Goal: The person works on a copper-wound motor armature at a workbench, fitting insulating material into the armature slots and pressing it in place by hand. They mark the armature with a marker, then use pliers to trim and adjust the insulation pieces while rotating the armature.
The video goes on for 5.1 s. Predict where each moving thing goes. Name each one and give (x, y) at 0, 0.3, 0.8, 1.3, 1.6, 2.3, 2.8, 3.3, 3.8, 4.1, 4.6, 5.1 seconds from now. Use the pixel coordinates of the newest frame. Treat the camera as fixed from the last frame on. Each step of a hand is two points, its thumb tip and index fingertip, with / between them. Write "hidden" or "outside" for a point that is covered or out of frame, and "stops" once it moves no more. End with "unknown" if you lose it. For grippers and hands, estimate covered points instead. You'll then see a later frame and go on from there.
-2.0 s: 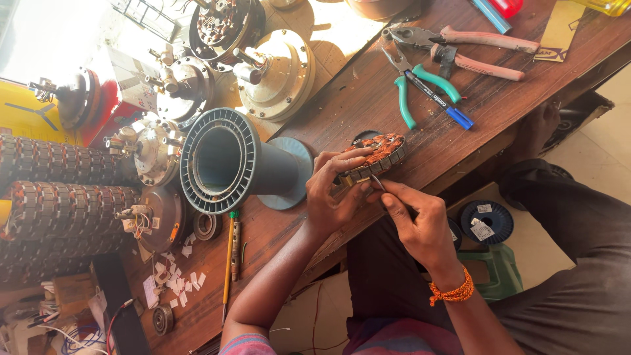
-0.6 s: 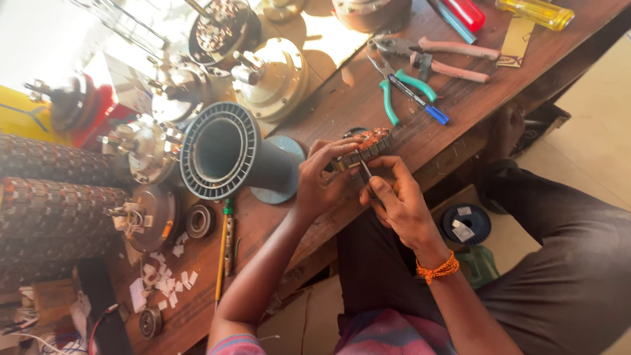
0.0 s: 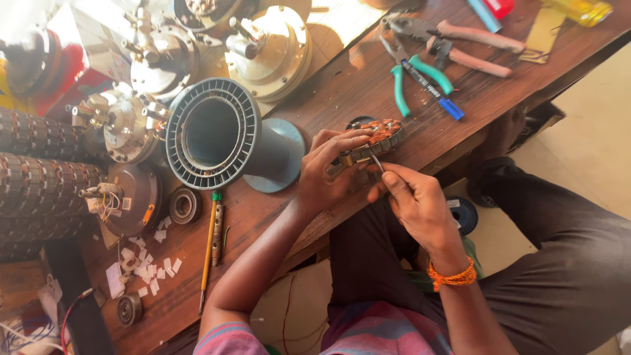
green-handled screwdriver: (381, 167) (379, 174) (434, 204) (562, 107) (517, 38) (538, 59) (504, 48) (492, 54) (480, 60) stops
left hand: (363, 163)/(363, 138) (361, 161)/(363, 134) (363, 171)/(346, 124) (359, 162)/(352, 117) (364, 164)/(356, 120) (329, 180)/(297, 147) unknown
right hand: (388, 173)/(371, 167) (387, 168)/(363, 169) (441, 208)/(423, 210) (567, 120)/(568, 85) (516, 42)/(518, 20) (411, 35)/(404, 10) (507, 50)/(500, 30) (581, 66)/(487, 42) (529, 93)/(523, 92) (539, 90)/(532, 88) (531, 94)/(520, 90) (503, 102)/(497, 93)

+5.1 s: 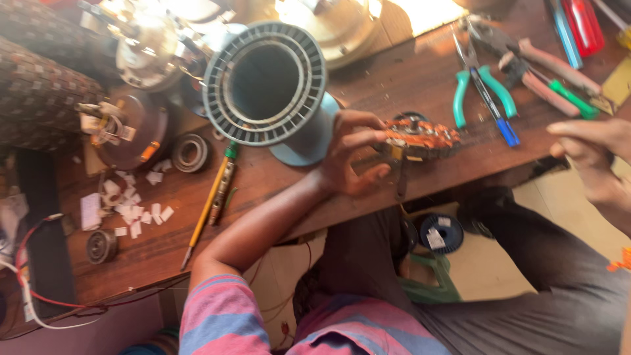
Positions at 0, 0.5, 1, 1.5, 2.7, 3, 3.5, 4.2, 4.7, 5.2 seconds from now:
left hand: (387, 168)/(380, 135) (393, 169)/(411, 189) (418, 180)/(433, 175) (402, 177)/(418, 172) (416, 179)/(401, 168) (410, 167)/(422, 117) (403, 165)/(438, 126) (411, 172)/(402, 170) (409, 162)/(393, 169) (418, 166)/(426, 129)
right hand: (559, 142)/(554, 132) (446, 191)/(439, 167) (421, 197)/(416, 187) (457, 199)/(457, 190) (454, 109)/(454, 103) (472, 118)/(470, 113) (420, 187)/(425, 181) (451, 182)/(448, 168) (425, 123)/(428, 118) (457, 170)/(459, 161)

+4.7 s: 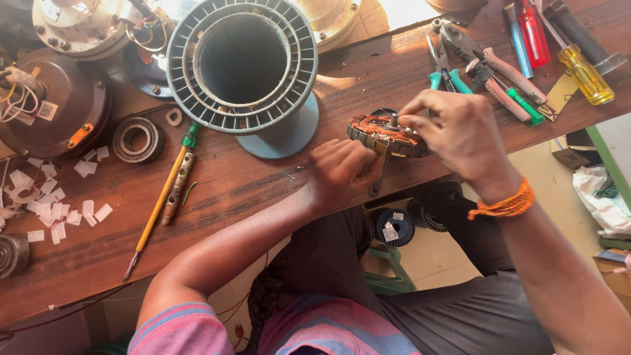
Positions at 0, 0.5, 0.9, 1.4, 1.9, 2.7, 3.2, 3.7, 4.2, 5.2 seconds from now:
left hand: (383, 158)/(368, 165) (391, 162)/(405, 125) (384, 154)/(387, 135) (391, 138)/(387, 125) (384, 180)/(398, 176) (385, 157)/(379, 163) (395, 165)/(412, 119) (391, 169)/(410, 107) (391, 154)/(402, 138) (381, 169)/(375, 166)
right hand: (401, 120)/(403, 115) (430, 167)/(432, 159) (407, 175)/(405, 167) (403, 178)/(400, 175) (408, 195)/(407, 190) (410, 114)/(409, 111) (452, 140)/(449, 132) (413, 177)/(414, 168) (409, 183)/(402, 179) (414, 141)/(416, 132)

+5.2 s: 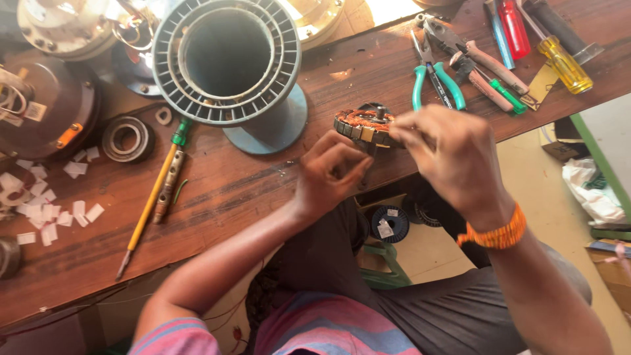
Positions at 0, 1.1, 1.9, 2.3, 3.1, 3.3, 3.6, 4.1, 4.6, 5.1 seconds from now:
left hand: (368, 162)/(363, 159) (389, 155)/(395, 123) (376, 152)/(407, 126) (365, 163)/(375, 161) (378, 151)/(380, 150) (382, 149)/(383, 148) (386, 149)/(384, 149) (381, 153)/(378, 149) (380, 170)/(381, 161) (377, 151)/(376, 156)
right hand: (398, 133)/(400, 123) (424, 109)/(425, 105) (385, 181)/(390, 178) (382, 190)/(382, 182) (393, 110)/(392, 106) (423, 120)/(423, 114) (432, 162)/(431, 154) (395, 180)/(384, 167) (411, 184)/(410, 174) (391, 109)/(387, 103)

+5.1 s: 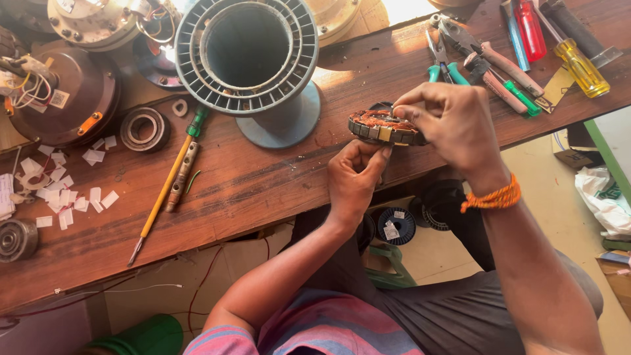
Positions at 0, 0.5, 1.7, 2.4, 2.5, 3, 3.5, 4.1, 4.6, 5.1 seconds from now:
left hand: (386, 150)/(385, 155) (391, 149)/(389, 149) (385, 149)/(382, 155) (389, 149)/(387, 148) (389, 150)/(388, 146) (394, 161)/(390, 157) (389, 146)/(385, 150) (392, 159)/(396, 148) (388, 155)/(383, 157) (392, 146)/(391, 148)
right hand: (402, 107)/(399, 101) (443, 155)/(440, 146) (403, 108)/(401, 103) (419, 163)/(418, 155) (407, 166)/(408, 158) (439, 161)/(441, 154) (413, 110)/(412, 107) (404, 171)/(404, 166) (430, 149)/(432, 143) (427, 117)/(428, 113)

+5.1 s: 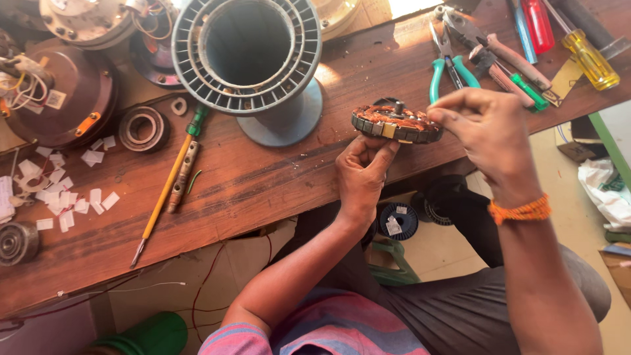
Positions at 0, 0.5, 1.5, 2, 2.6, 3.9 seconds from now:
left hand: (394, 142)/(393, 144) (397, 143)/(395, 142) (395, 165)/(397, 156) (388, 149)/(387, 153) (404, 155)/(425, 93) (386, 146)/(382, 149)
right hand: (430, 113)/(431, 108) (419, 152)/(422, 146) (439, 165)/(439, 157) (420, 90)/(420, 86) (451, 145)/(451, 137) (403, 105)/(403, 99)

